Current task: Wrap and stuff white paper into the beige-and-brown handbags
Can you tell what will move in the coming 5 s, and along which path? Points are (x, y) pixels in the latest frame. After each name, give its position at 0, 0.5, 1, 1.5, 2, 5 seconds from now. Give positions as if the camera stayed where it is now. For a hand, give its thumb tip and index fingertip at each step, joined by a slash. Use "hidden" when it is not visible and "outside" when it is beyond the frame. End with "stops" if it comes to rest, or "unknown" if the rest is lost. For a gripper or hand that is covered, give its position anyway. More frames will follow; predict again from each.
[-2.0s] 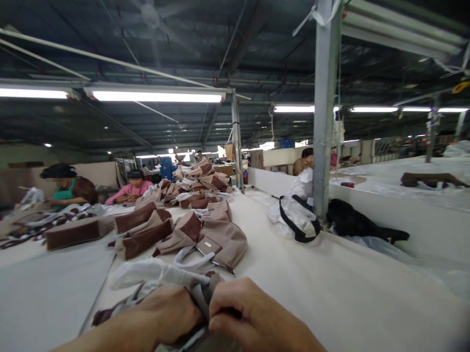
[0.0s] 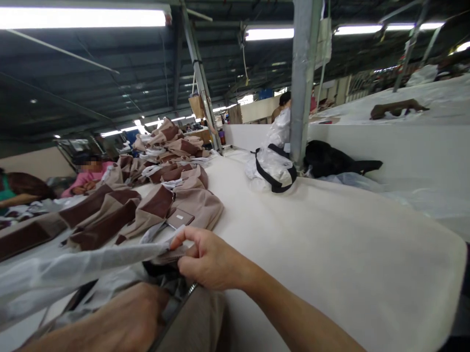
beige-and-brown handbag with white-wrapped handles: (173, 313) (167, 321) (140, 325) outside outside outside
right hand: (183, 273)/(172, 256) (172, 290)/(157, 268) (189, 256)/(184, 248) (142, 339)/(108, 323) outside unknown

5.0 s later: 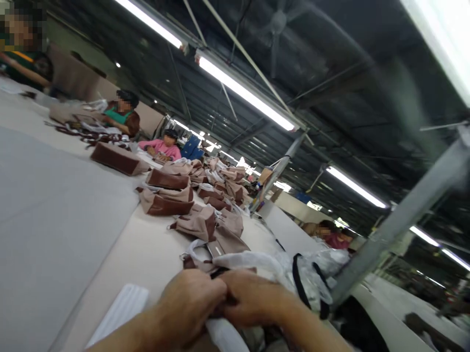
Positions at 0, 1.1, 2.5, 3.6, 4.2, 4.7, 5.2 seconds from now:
beige-and-brown handbag with white-wrapped handles: (235, 328) (231, 320) (226, 333) outside outside (266, 351) (266, 350)
left hand: (221, 299)/(217, 312) (212, 300)/(218, 298) (229, 268)/(206, 278) (266, 294)/(231, 294) (235, 291)/(209, 295) (228, 295)/(227, 300) (260, 342)/outside

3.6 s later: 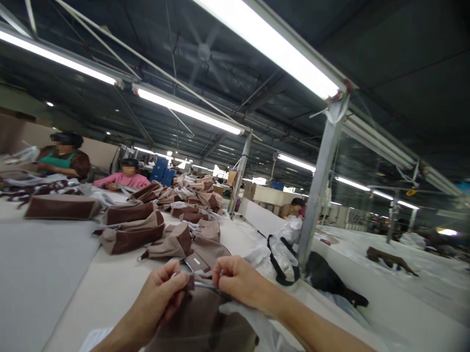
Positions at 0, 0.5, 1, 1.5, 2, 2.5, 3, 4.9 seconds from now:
beige-and-brown handbag with white-wrapped handles: (202, 321) (219, 317) (214, 319) (218, 319) (213, 322) (215, 327) (210, 331) (217, 315)
left hand: (194, 272)/(175, 287) (176, 282)/(162, 298) (172, 288)/(177, 294) (204, 313)/(216, 323) (207, 321)/(214, 329) (202, 321)/(216, 324) (203, 320)/(213, 328) (169, 337)/(186, 339)
right hand: (223, 288)/(214, 288) (258, 295)/(252, 295) (243, 296)/(247, 311) (238, 304)/(235, 313) (222, 310)/(217, 306) (225, 304)/(224, 309) unknown

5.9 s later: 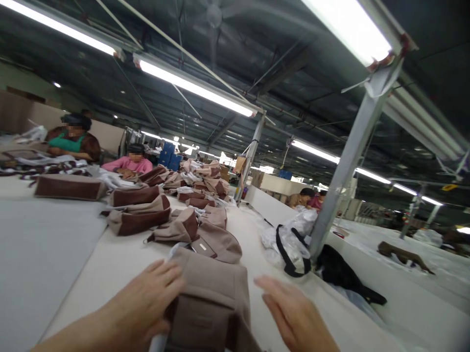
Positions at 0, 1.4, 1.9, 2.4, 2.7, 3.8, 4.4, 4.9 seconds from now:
beige-and-brown handbag with white-wrapped handles: (209, 303) hidden (39, 121) hidden hidden hidden hidden hidden
beige-and-brown handbag with white-wrapped handles: (217, 244) (217, 244) (217, 244) (217, 244) (217, 244) (215, 302) (246, 318) (253, 334)

